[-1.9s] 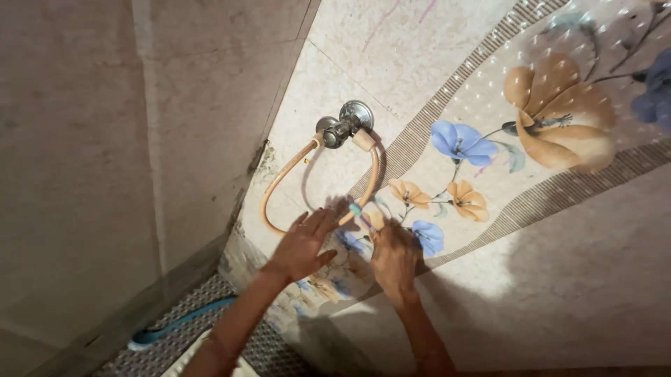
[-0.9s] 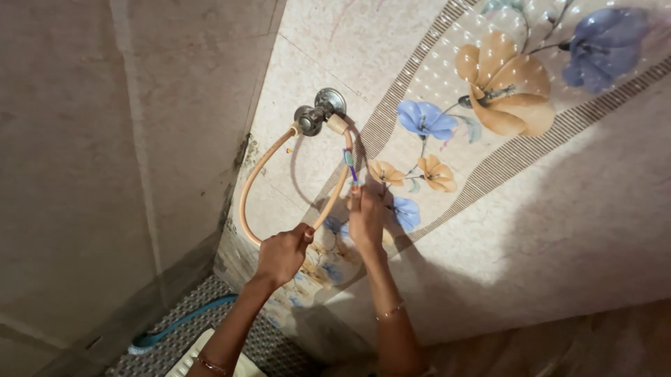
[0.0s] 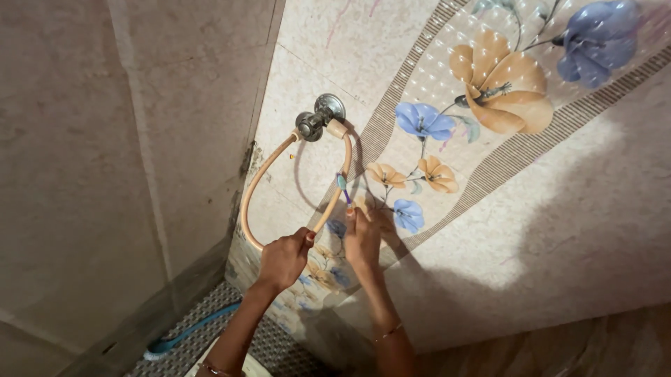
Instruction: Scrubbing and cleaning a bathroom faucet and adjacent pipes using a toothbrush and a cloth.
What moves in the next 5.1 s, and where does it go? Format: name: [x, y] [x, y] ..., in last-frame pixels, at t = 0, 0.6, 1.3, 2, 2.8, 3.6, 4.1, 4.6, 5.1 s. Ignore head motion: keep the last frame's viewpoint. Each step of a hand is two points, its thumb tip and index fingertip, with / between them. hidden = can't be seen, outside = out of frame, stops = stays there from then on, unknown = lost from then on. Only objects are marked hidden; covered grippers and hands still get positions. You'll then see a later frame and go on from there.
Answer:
purple and teal toothbrush: [350, 204] [362, 206] [364, 204] [360, 197] [342, 232] [363, 172] [363, 187] [342, 225] [310, 210]
left hand: [310, 235]/[308, 239] [310, 235]/[307, 239] [311, 235]/[306, 241] [310, 235]/[306, 240] [307, 239]/[304, 241] [308, 242]/[303, 245] [305, 246]/[300, 249] [292, 252]/[299, 240] [256, 242]/[247, 223]
right hand: [353, 213]/[351, 215] [364, 209]/[369, 210] [367, 206]/[373, 207] [363, 205]/[367, 211] [348, 237]/[358, 238] [367, 177]/[367, 190] [366, 185]/[372, 203] [351, 231]/[351, 243] [319, 235]/[315, 205]

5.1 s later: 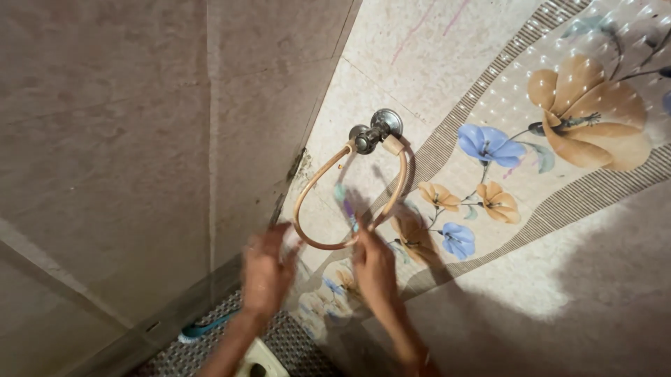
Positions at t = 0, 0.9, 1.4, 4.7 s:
purple and teal toothbrush: [351, 218] [346, 192] [362, 170] [364, 160]
left hand: [297, 244]/[290, 224] [118, 129]/[102, 81] [124, 130]/[108, 89] [116, 137]/[107, 123]
right hand: [357, 244]/[356, 213] [354, 207]/[354, 184] [360, 195]/[359, 174] [362, 174]/[362, 162]

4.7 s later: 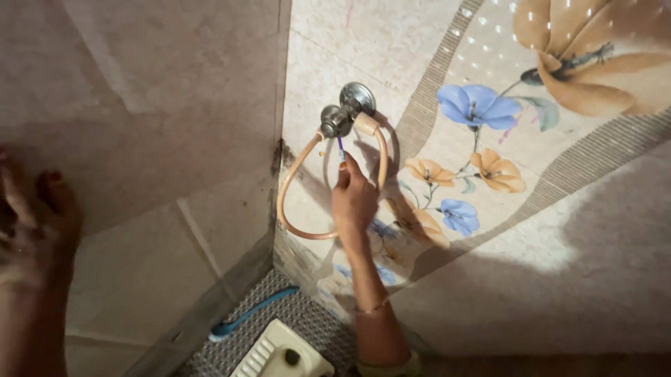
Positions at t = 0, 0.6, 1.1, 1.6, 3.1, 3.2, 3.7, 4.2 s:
purple and teal toothbrush: [342, 157] [347, 161] [273, 234] [284, 142] [287, 149] [291, 150] [299, 151] [298, 121]
left hand: [39, 201]/[19, 189] [53, 200]/[18, 160] [278, 240]/[289, 242] [302, 137]/[293, 142] [309, 142]/[298, 145] [308, 144]/[303, 146] [315, 142]/[311, 142] [312, 121]/[321, 112]
right hand: [341, 174]/[340, 159] [350, 176]/[346, 178] [297, 259]/[295, 242] [466, 111]/[469, 93] [371, 130]/[370, 107] [370, 126]/[370, 108] [358, 119]/[370, 111] [358, 121]/[367, 112]

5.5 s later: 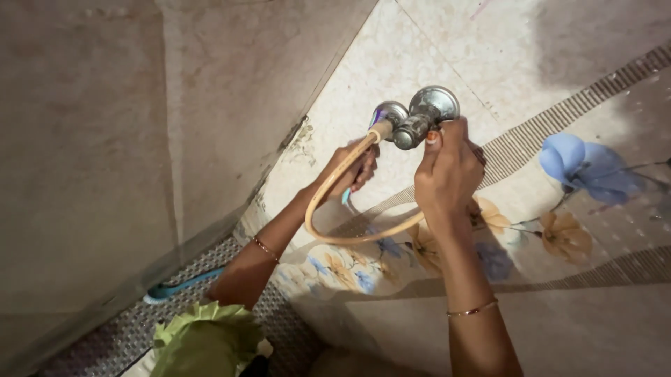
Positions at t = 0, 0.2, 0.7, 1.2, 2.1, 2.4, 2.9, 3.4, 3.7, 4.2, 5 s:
purple and teal toothbrush: [363, 154] [368, 165] [368, 163] hidden hidden hidden hidden [321, 120] [353, 98] [364, 78] [373, 81]
left hand: [371, 150]/[373, 164] [372, 143]/[375, 162] [373, 149]/[376, 163] [352, 157]/[356, 142] [363, 148]/[361, 138] [361, 148]/[361, 137] [355, 149]/[356, 143] [336, 122]/[333, 119] [386, 109]/[363, 111] [370, 96]/[364, 90] [379, 106]/[369, 105]
right hand: [435, 131]/[440, 127] [435, 129]/[440, 127] [435, 128]/[439, 125] [436, 125]/[439, 128] [441, 127]/[445, 127] [442, 127]/[446, 127] [442, 128]/[448, 127] [448, 132]/[454, 128] [450, 134]/[457, 127] [449, 136]/[455, 131] [448, 135]/[452, 137]

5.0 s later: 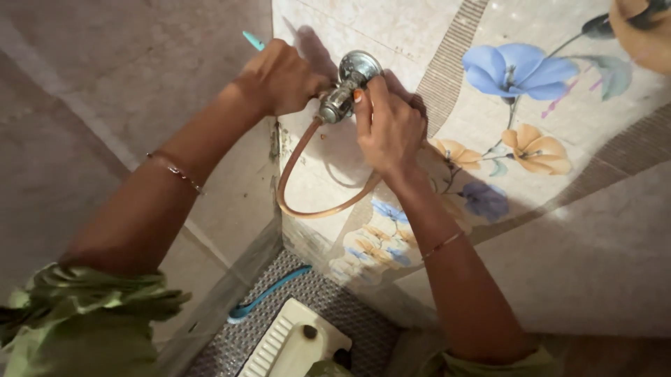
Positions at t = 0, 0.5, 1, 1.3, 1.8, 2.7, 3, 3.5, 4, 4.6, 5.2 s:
purple and teal toothbrush: [295, 73] [275, 60] [268, 62] [270, 60] [288, 73] [286, 103] [291, 123] [289, 99] [299, 99] [285, 98] [306, 74]
left hand: [309, 93]/[304, 95] [301, 83]/[285, 79] [294, 81]/[280, 81] [299, 81]/[281, 80] [305, 94]/[291, 98] [309, 103]/[311, 93] [296, 118]/[303, 112] [299, 102]/[299, 99] [304, 100]/[302, 93] [295, 96]/[293, 89] [319, 84]/[311, 86]
right hand: [359, 93]/[367, 94] [358, 94]/[366, 91] [357, 93]/[366, 97] [356, 92]/[364, 97] [351, 92]/[361, 96] [343, 89]/[351, 91] [341, 89]/[349, 93] [337, 90]/[344, 90] [332, 86]/[340, 88] [338, 84]/[345, 88] [344, 78]/[348, 79]

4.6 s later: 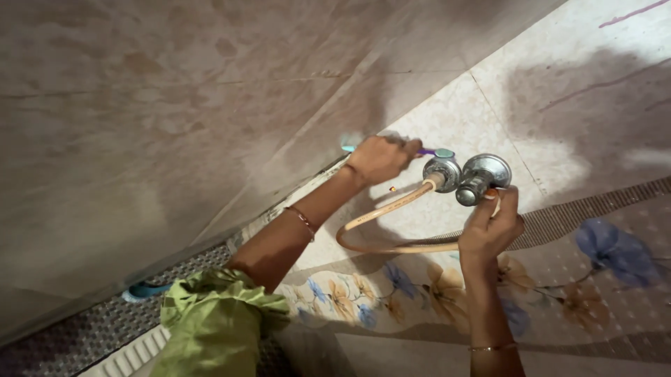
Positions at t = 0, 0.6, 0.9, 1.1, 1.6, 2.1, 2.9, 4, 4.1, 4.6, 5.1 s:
purple and teal toothbrush: [402, 151] [437, 149] [437, 135] [445, 158] [441, 134] [436, 133] [400, 156] [382, 178] [392, 182] [392, 179] [372, 177]
left hand: [413, 156]/[412, 149] [443, 163]/[433, 159] [446, 147]/[435, 144] [441, 156]/[432, 147] [446, 154]/[439, 143] [436, 155]/[435, 149] [405, 164]/[412, 154] [390, 183]/[399, 173] [394, 186]/[408, 178] [392, 182]/[405, 175] [382, 183]/[391, 174]

